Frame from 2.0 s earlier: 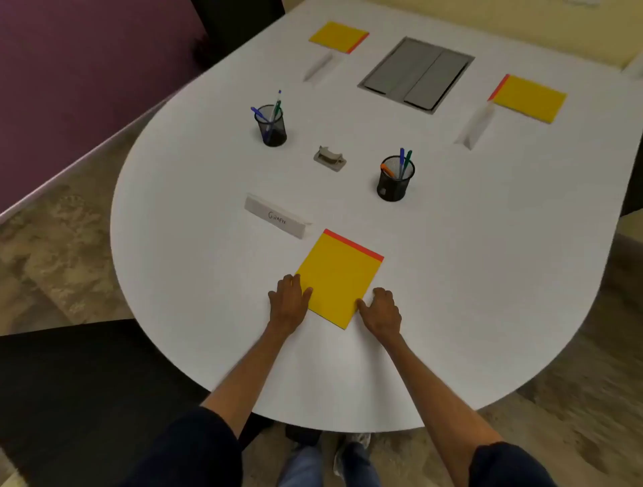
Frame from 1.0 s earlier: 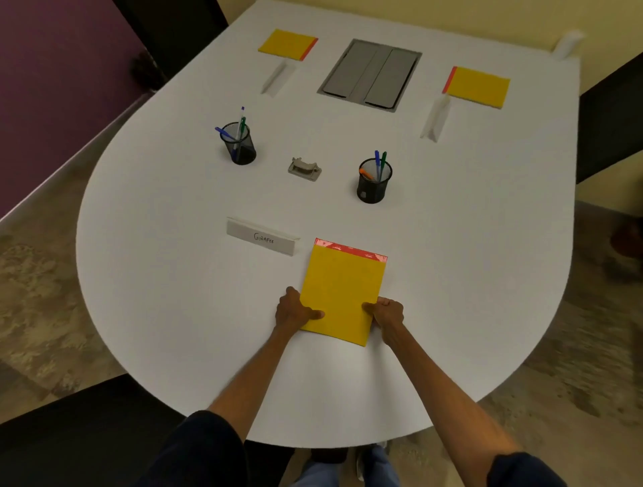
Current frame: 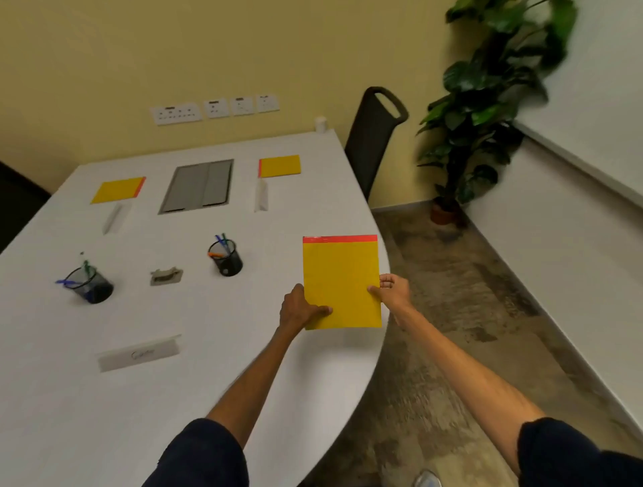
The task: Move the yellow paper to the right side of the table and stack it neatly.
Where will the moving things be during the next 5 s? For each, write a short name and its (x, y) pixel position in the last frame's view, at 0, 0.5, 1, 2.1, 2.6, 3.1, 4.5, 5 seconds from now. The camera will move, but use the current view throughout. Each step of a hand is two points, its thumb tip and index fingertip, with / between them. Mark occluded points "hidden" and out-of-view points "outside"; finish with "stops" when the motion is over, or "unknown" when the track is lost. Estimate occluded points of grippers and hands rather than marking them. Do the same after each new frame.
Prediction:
yellow notepad with red strip: (342, 282) (435, 254) (468, 221) (420, 106) (386, 85) (343, 84) (293, 158) (285, 157)
left hand: (333, 307)/(306, 295) (446, 275)/(412, 256) (479, 233)/(450, 215) (426, 105)/(406, 99) (396, 77)/(382, 78) (360, 73)/(346, 83) (306, 145)/(301, 152) (298, 144)/(293, 149)
right hand: (368, 288)/(375, 283) (475, 259)/(480, 253) (507, 223)/(512, 219) (446, 101)/(449, 99) (412, 74)/(413, 72) (367, 70)/(366, 67) (303, 137)/(295, 134) (299, 141)/(289, 135)

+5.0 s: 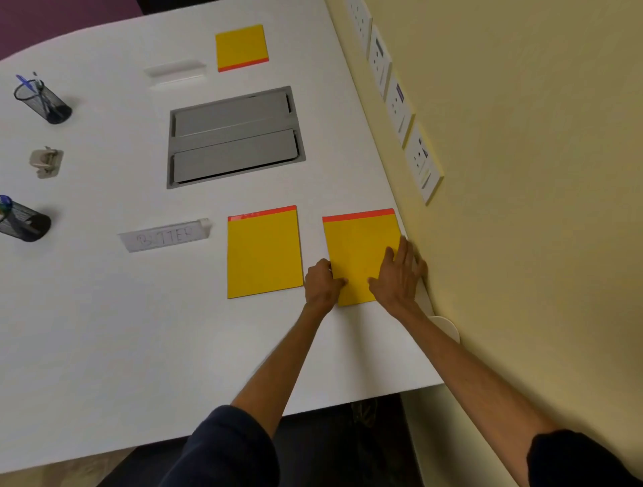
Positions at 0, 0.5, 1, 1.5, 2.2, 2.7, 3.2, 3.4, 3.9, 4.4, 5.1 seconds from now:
yellow notepad with red strip: (367, 255) (375, 250) (374, 246) (375, 242) (386, 239) (386, 239) (386, 239) (386, 239) (386, 239) hidden hidden
yellow notepad with red strip: (264, 252) (264, 252) (264, 252) (264, 252) (267, 251) (270, 255) (266, 256) (277, 245) (350, 244) (370, 243) (374, 242)
left hand: (348, 281)/(333, 272) (356, 273)/(335, 267) (353, 268)/(336, 260) (324, 274)/(318, 252) (228, 270)/(218, 265) (244, 285)/(226, 280) (245, 293)/(225, 284) (256, 282)/(234, 273) (330, 274)/(306, 260) (353, 273)/(332, 258) (372, 283)/(335, 253)
right hand: (368, 282)/(391, 252) (373, 270)/(385, 245) (371, 265)/(382, 240) (364, 261)/(370, 240) (291, 269)/(304, 252) (281, 270)/(297, 261) (275, 274)/(296, 251) (286, 264)/(304, 231) (364, 261)/(371, 232) (386, 266)/(387, 238) (367, 265)/(376, 238)

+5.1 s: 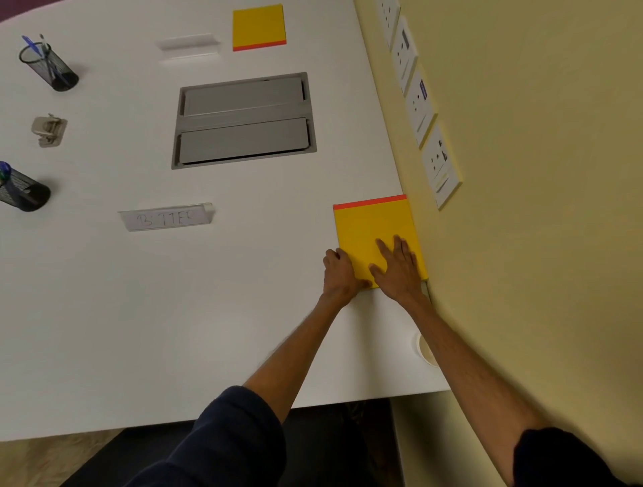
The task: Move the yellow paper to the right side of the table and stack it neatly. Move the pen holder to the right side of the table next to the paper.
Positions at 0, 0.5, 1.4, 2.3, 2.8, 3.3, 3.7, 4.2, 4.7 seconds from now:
left hand: (375, 283)/(339, 250) (355, 286)/(339, 266) (134, 276)/(112, 255) outside outside outside outside outside outside
right hand: (371, 265)/(382, 239) (375, 271)/(385, 240) (183, 221)/(187, 216) outside outside outside outside outside/(22, 170) outside/(7, 176)

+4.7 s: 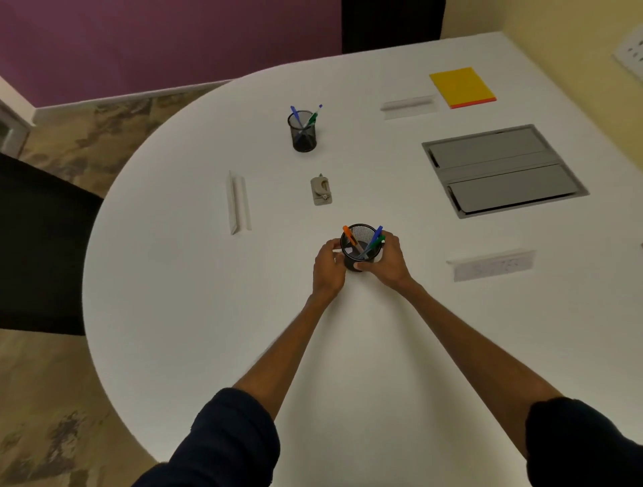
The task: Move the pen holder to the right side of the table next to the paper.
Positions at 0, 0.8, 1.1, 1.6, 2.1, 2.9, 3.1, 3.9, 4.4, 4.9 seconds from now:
black mesh pen holder with orange, blue and green pens: (361, 248) (626, 364) outside outside outside outside outside outside outside outside
left hand: (339, 255)/(341, 242) (628, 360)/(617, 340) outside outside outside outside outside outside/(629, 267) stops
right hand: (355, 266)/(377, 238) (636, 393)/outside outside outside outside outside outside outside outside outside

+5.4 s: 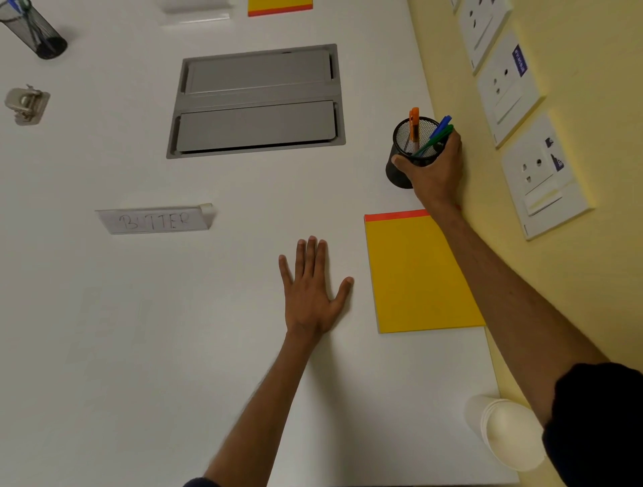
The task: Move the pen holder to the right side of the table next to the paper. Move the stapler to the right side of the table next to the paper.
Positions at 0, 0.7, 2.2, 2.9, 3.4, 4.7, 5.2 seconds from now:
black mesh pen holder with orange, blue and green pens: (414, 152) (410, 119) (406, 123) stops
left hand: (347, 276)/(318, 242) (346, 276)/(318, 242) (140, 340)/(129, 304) outside outside outside outside
right hand: (395, 156)/(445, 130) (388, 118)/(434, 99) (167, 308)/(200, 270) outside outside outside outside/(36, 139)

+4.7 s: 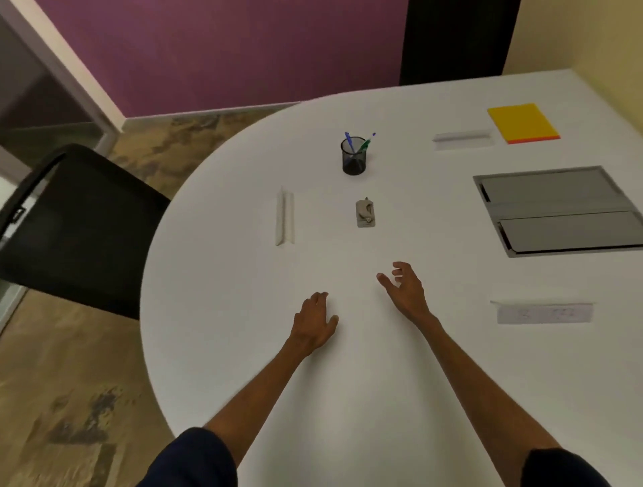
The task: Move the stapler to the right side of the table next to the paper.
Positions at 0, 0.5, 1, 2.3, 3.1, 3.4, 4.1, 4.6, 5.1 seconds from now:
small grey metal stapler (hole punch): (366, 212) (366, 212) (366, 211) (393, 304) (538, 424) outside outside outside outside
left hand: (336, 316)/(323, 294) (345, 262)/(338, 245) (368, 205)/(362, 204) (399, 319)/(386, 286) (506, 448)/(524, 397) outside outside outside outside
right hand: (379, 276)/(392, 268) (361, 261)/(385, 240) (360, 223)/(376, 210) (392, 329)/(404, 302) (558, 480)/(572, 423) outside outside unknown

